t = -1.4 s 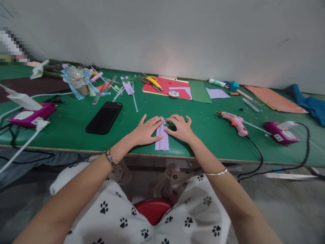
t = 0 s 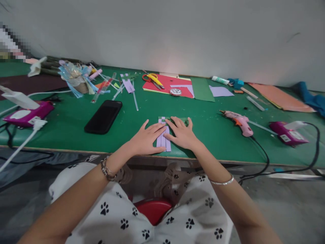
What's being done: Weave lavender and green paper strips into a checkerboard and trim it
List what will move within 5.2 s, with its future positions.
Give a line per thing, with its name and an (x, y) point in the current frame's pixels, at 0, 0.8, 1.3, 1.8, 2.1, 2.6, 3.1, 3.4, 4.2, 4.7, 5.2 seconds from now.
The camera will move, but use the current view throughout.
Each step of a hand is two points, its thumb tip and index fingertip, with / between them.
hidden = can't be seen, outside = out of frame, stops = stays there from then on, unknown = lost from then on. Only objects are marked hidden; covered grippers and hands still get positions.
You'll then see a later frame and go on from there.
left hand: (165, 148)/(167, 129) (167, 145)/(166, 126) (165, 131)/(165, 120) (164, 131)/(164, 120) (163, 131)/(164, 120) (163, 133)/(164, 119) (161, 137)/(160, 118) (162, 141)/(160, 120) (163, 134)/(159, 122) (162, 131)/(159, 119) (163, 131)/(161, 120)

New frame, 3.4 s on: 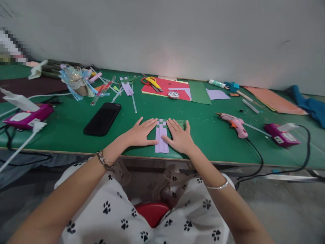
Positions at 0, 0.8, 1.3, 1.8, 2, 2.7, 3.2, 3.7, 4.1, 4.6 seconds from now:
left hand: (160, 142)/(158, 122) (161, 136)/(157, 124) (159, 133)/(157, 121) (160, 132)/(158, 122) (160, 132)/(159, 122) (171, 132)/(172, 121) (169, 135)/(169, 123) stops

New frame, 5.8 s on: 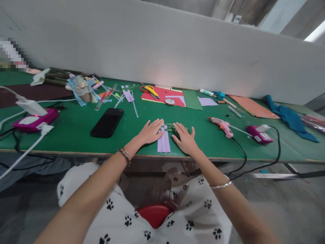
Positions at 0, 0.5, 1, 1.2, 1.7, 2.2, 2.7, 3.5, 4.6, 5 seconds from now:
left hand: (162, 132)/(163, 122) (166, 132)/(166, 123) (168, 134)/(167, 123) (168, 134)/(167, 123) (168, 137)/(167, 124) (169, 138)/(167, 123) (161, 130)/(163, 122) (160, 130)/(164, 125) (164, 133)/(166, 130) (165, 137)/(164, 127)
right hand: (173, 135)/(172, 124) (168, 130)/(167, 122) (167, 130)/(166, 123) (167, 130)/(166, 123) (168, 129)/(165, 124) (170, 128)/(165, 124) (168, 129)/(164, 124) (167, 131)/(162, 127) stops

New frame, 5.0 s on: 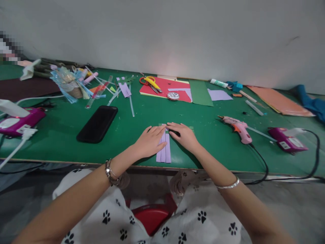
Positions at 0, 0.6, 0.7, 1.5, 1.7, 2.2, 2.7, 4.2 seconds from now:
right hand: (170, 132)/(163, 128) (175, 135)/(172, 129) (176, 135)/(173, 131) (186, 127)/(183, 125) (186, 125)/(182, 124) (181, 118)/(177, 118) (156, 112)/(151, 113) (228, 128)/(235, 130)

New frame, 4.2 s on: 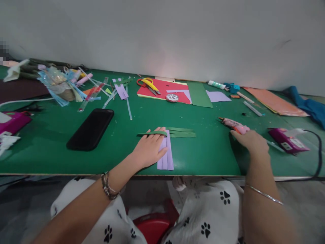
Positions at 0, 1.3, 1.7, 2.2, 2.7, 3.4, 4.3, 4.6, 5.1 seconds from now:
pink hot glue gun: (240, 128) (191, 125) (190, 126) (190, 125) (191, 125) (237, 130) (238, 133) stops
right hand: (229, 130)/(236, 132) (191, 135)/(196, 128) (191, 136)/(195, 130) (191, 135)/(195, 129) (194, 134)/(196, 130) (229, 135)/(237, 141) (164, 130)/(152, 123) (182, 128)/(175, 118) (187, 132)/(183, 129)

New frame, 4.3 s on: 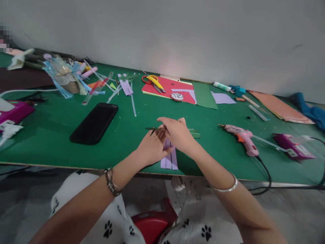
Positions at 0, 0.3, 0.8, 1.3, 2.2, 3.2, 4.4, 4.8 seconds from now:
left hand: (172, 147)/(168, 133) (172, 147)/(168, 130) (171, 147)/(168, 130) (171, 147)/(168, 130) (171, 148)/(168, 130) (168, 136)/(167, 123) (162, 133)/(165, 130) (163, 136)/(163, 131)
right hand: (169, 129)/(157, 121) (188, 128)/(181, 117) (192, 132)/(188, 129) (191, 132)/(184, 133) (196, 133)/(189, 132) (176, 142)/(170, 136) (178, 136)/(174, 130) (178, 136)/(175, 134)

